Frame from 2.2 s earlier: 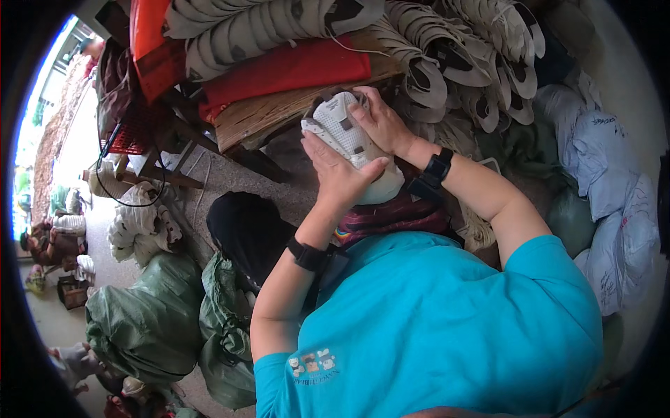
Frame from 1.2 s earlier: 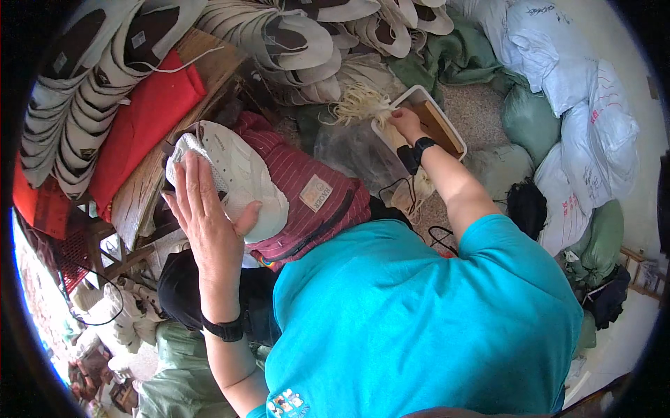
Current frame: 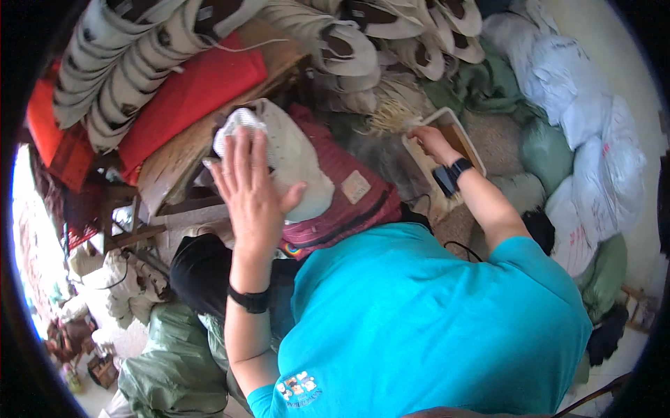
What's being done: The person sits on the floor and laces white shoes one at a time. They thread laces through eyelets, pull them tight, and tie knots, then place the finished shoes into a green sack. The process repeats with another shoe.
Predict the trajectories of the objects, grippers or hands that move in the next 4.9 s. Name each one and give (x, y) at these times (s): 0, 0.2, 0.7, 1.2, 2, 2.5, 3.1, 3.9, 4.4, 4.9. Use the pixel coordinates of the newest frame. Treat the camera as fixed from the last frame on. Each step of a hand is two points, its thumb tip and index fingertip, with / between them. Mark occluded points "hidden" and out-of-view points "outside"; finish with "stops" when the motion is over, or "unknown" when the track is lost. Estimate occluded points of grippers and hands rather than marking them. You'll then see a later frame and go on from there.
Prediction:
white mesh shoe upper: (283, 159) (280, 155) (270, 164) (270, 164) (270, 164) (269, 164) (269, 164) (272, 161) (274, 167) (274, 167)
flat white shoelace: (412, 136) (380, 146) (296, 214) (271, 189) (312, 156) (291, 155) (293, 160) (283, 155) (228, 214) (264, 179)
left hand: (306, 182)/(259, 131) (302, 191)/(281, 166) (232, 194)/(245, 172) (251, 178)/(281, 167) (259, 180)/(255, 173) (278, 184)/(270, 165) (282, 184)/(270, 169) (267, 183)/(258, 173) (148, 332)/(146, 328) (175, 234)/(178, 218)
right hand: (412, 128)/(408, 135) (365, 127)/(357, 139) (359, 217)/(358, 217) (293, 144)/(273, 133) (286, 151)/(281, 149) (285, 155)/(286, 148) (281, 166)/(281, 161) (278, 168)/(273, 162) (321, 158)/(326, 148) (386, 101)/(376, 101)

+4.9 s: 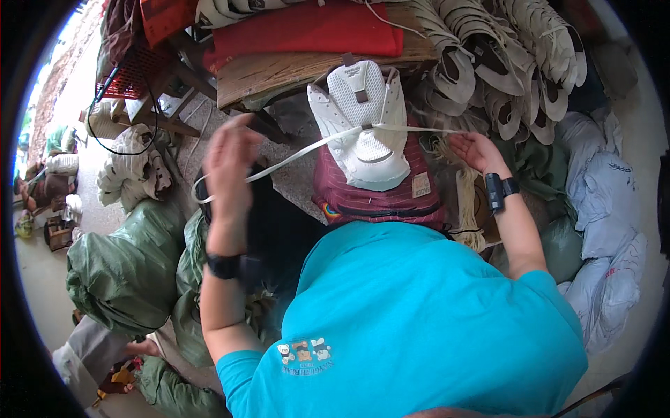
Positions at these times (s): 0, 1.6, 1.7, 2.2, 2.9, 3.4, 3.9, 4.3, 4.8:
white mesh shoe upper: (365, 127) (368, 127) (367, 127) (365, 126) (367, 125) (378, 130) stops
flat white shoelace: (340, 135) (354, 132) (355, 130) (356, 131) (364, 124) (387, 124) (389, 123) (391, 120) (395, 130)
left hand: (235, 130)/(246, 119) (337, 135)/(345, 109) (335, 139)/(341, 117) (348, 138)/(338, 125) (353, 91)/(355, 97) (371, 102)/(363, 99) (377, 110)/(377, 96) (379, 118)/(380, 104) (384, 108)/(383, 81)
right hand: (465, 135)/(457, 130) (397, 126)/(401, 131) (396, 127)/(403, 131) (385, 134)/(392, 131) (391, 120)/(391, 104) (396, 122)/(392, 105) stops

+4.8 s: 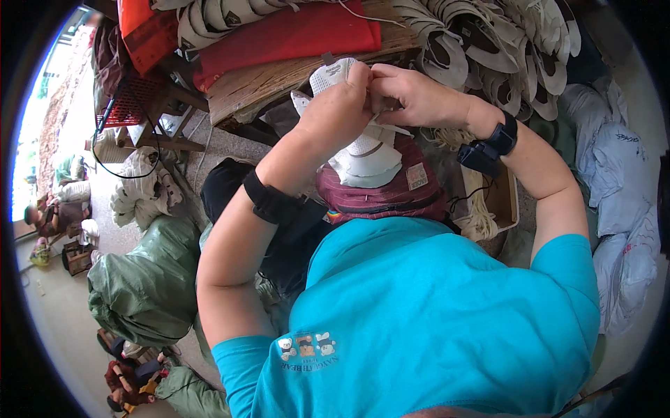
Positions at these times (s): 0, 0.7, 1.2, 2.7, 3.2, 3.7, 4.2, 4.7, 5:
white mesh shoe upper: (366, 132) (370, 134) (359, 125) (344, 130) (352, 130) (341, 116) (351, 122) stops
flat white shoelace: (382, 125) (384, 126) (370, 119) (328, 129) (322, 119) (364, 90) (342, 121) (340, 124) (336, 120)
left hand: (368, 105)/(363, 78) (366, 107)/(362, 81) (347, 126)/(344, 115) (311, 93)/(310, 90) (296, 98)/(312, 87) (353, 150)/(384, 154) (321, 136)/(331, 142) (334, 165)/(331, 154) (317, 131)/(307, 134)
right hand: (382, 118)/(374, 104) (376, 116)/(375, 103) (364, 85)/(355, 93) (326, 99)/(311, 85) (302, 66)/(290, 61) unknown

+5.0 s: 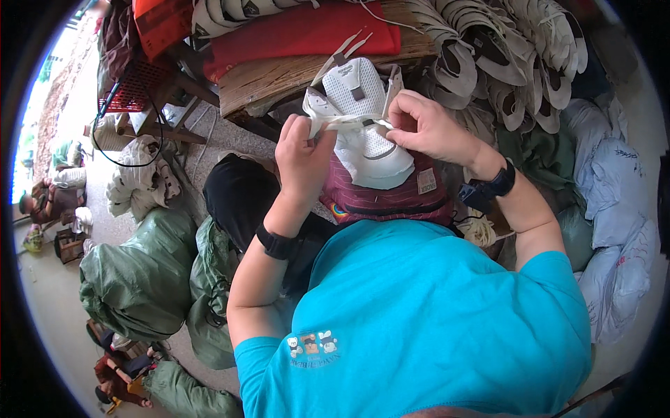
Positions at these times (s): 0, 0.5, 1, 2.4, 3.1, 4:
flat white shoelace: (352, 120) (359, 122) (359, 122) (305, 84) (371, 103) (364, 116)
left hand: (331, 129)/(321, 132) (333, 132)/(328, 145) (318, 128)/(327, 143) (130, 34)/(176, 165) (141, 121)/(155, 107) (164, 156)/(174, 145)
right hand: (392, 130)/(396, 122) (394, 114)/(389, 107) (398, 128)/(398, 134) (384, 143)/(387, 110) outside (517, 70)/(512, 60)

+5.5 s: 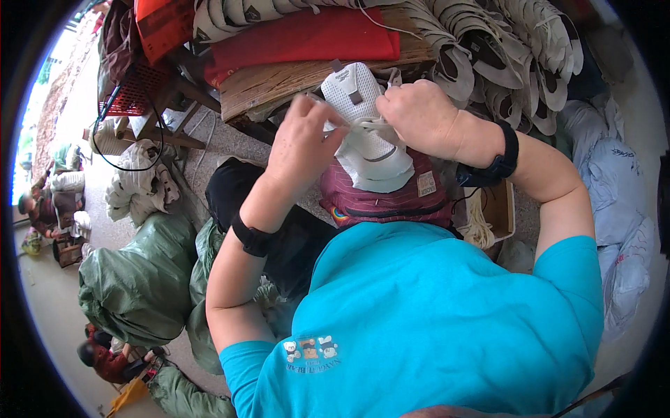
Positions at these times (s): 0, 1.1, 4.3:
flat white shoelace: (366, 124) (376, 125) (370, 92)
left hand: (340, 129)/(332, 121) (356, 97)/(353, 104) (274, 43)/(295, 38)

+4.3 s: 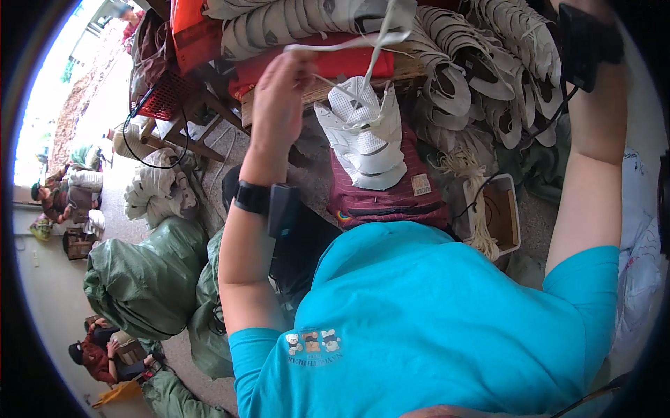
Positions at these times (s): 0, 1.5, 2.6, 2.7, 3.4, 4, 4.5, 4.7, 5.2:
flat white shoelace: (363, 94) (364, 123) (371, 124) (371, 124) (371, 125) (367, 126) stops
left hand: (290, 56)/(307, 53) (328, 117)/(340, 122) (343, 127)/(334, 120) (343, 125)/(335, 114) (348, 112)/(344, 118) (347, 116)/(343, 115) stops

